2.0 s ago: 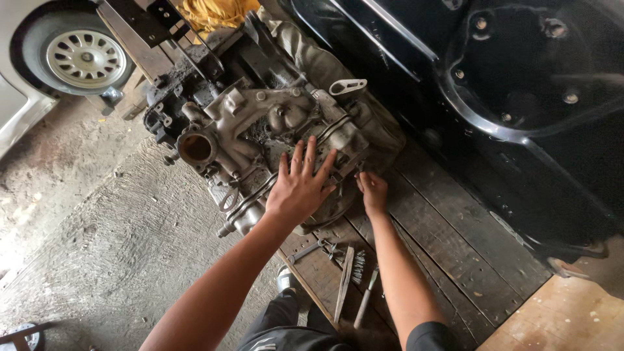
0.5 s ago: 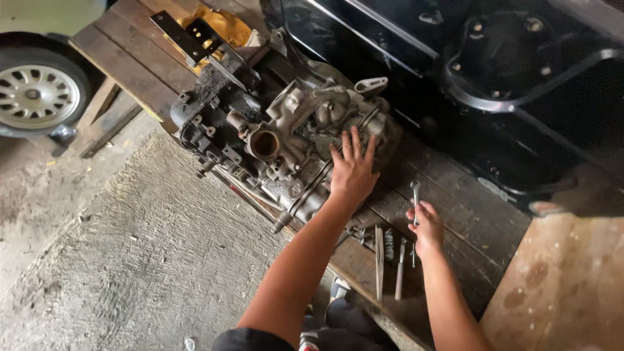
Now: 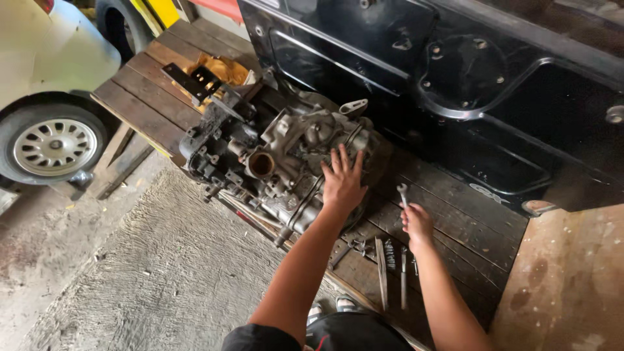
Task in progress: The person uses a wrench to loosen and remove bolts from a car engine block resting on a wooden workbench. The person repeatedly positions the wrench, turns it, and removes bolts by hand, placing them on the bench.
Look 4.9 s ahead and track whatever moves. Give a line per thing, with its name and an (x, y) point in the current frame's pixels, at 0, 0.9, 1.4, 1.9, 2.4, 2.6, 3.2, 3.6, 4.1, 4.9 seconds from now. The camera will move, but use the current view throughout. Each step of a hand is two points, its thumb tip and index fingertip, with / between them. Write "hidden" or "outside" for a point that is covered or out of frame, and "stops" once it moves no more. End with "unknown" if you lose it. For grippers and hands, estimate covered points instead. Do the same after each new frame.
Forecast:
silver open-end wrench: (405, 200) (368, 178) (373, 172) (376, 167) (378, 172) (372, 180) (364, 180) (376, 169) (392, 165) (368, 180)
right hand: (407, 206)/(402, 205) (371, 180)/(368, 186) (376, 174)/(373, 172) (379, 167)/(379, 168) (382, 174)/(379, 180) (376, 181)/(372, 186) (366, 182)/(362, 188) (380, 169)/(382, 167) (397, 167)/(397, 168) (372, 184)/(367, 188)

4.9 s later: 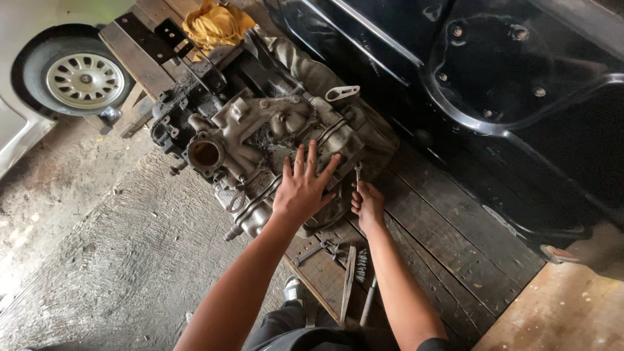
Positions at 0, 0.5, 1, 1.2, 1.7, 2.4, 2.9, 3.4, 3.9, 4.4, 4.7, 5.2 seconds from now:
silver open-end wrench: (358, 176) (357, 175) (357, 174) (364, 172) (377, 165) (364, 178) (360, 178) (364, 175) (363, 173) (371, 167) (381, 176) (362, 180)
right hand: (361, 182)/(355, 186) (360, 178)/(354, 183) (359, 178)/(353, 181) (367, 173)/(364, 178) (382, 164)/(389, 161) (368, 185)/(364, 186) (361, 183)/(357, 184) (366, 179)/(362, 182) (367, 173)/(362, 177) (379, 167)/(387, 164) (387, 182)/(388, 183) (363, 186)/(359, 189)

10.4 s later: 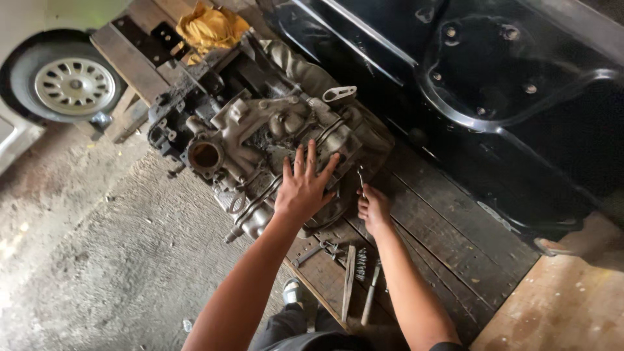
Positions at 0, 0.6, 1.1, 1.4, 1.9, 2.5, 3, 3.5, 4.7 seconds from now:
silver open-end wrench: (362, 180) (353, 177) (351, 177) (354, 175) (359, 173) (383, 165) (359, 176) (357, 178) (363, 171)
right hand: (366, 186)/(360, 194) (356, 181)/(350, 188) (354, 181)/(347, 187) (356, 179)/(350, 186) (363, 177)/(361, 183) (389, 171)/(385, 177) (362, 182)/(358, 190) (360, 182)/(355, 190) (366, 174)/(365, 178)

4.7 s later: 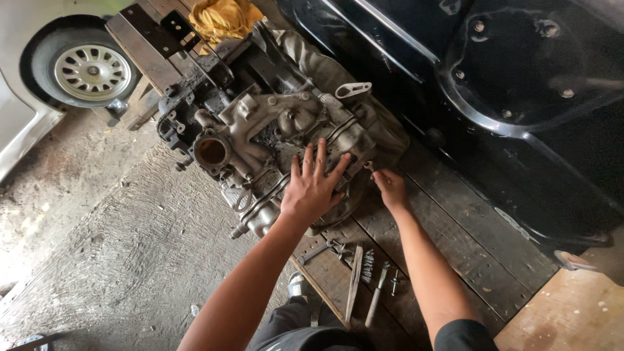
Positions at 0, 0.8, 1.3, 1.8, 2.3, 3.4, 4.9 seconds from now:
right hand: (376, 174)/(374, 178) (385, 180)/(381, 186) (367, 183)/(362, 190) (367, 182)/(361, 189) (361, 181)/(351, 187) (383, 172)/(384, 174) (367, 181)/(361, 189)

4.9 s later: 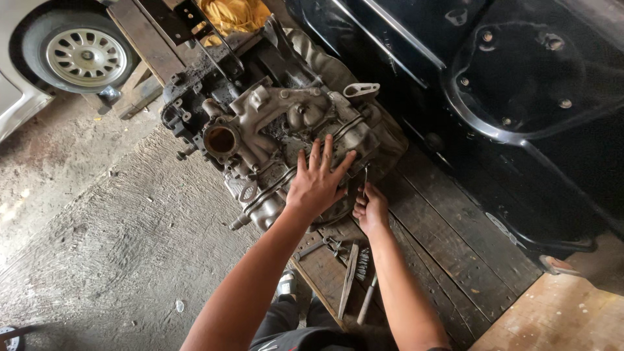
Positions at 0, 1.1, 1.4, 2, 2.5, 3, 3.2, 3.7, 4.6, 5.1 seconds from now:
silver open-end wrench: (366, 178) (376, 172) (376, 172) (372, 172) (380, 169) (393, 217) (397, 213) (398, 232) (376, 189) (361, 174)
left hand: (349, 192)/(354, 150) (350, 192)/(355, 151) (350, 193)/(355, 151) (350, 194)/(355, 151) (348, 193)/(355, 151) (342, 194)/(349, 149) (338, 196)/(344, 151) (344, 194)/(346, 154) (344, 189)/(342, 145) (343, 185)/(347, 146)
right hand: (368, 183)/(361, 190) (380, 174)/(376, 178) (379, 174)/(377, 177) (375, 172)/(372, 180) (384, 170)/(386, 169) (396, 224)/(389, 228) (398, 224)/(393, 226) (397, 241)/(395, 237) (381, 196)/(375, 199) (364, 180)/(358, 182)

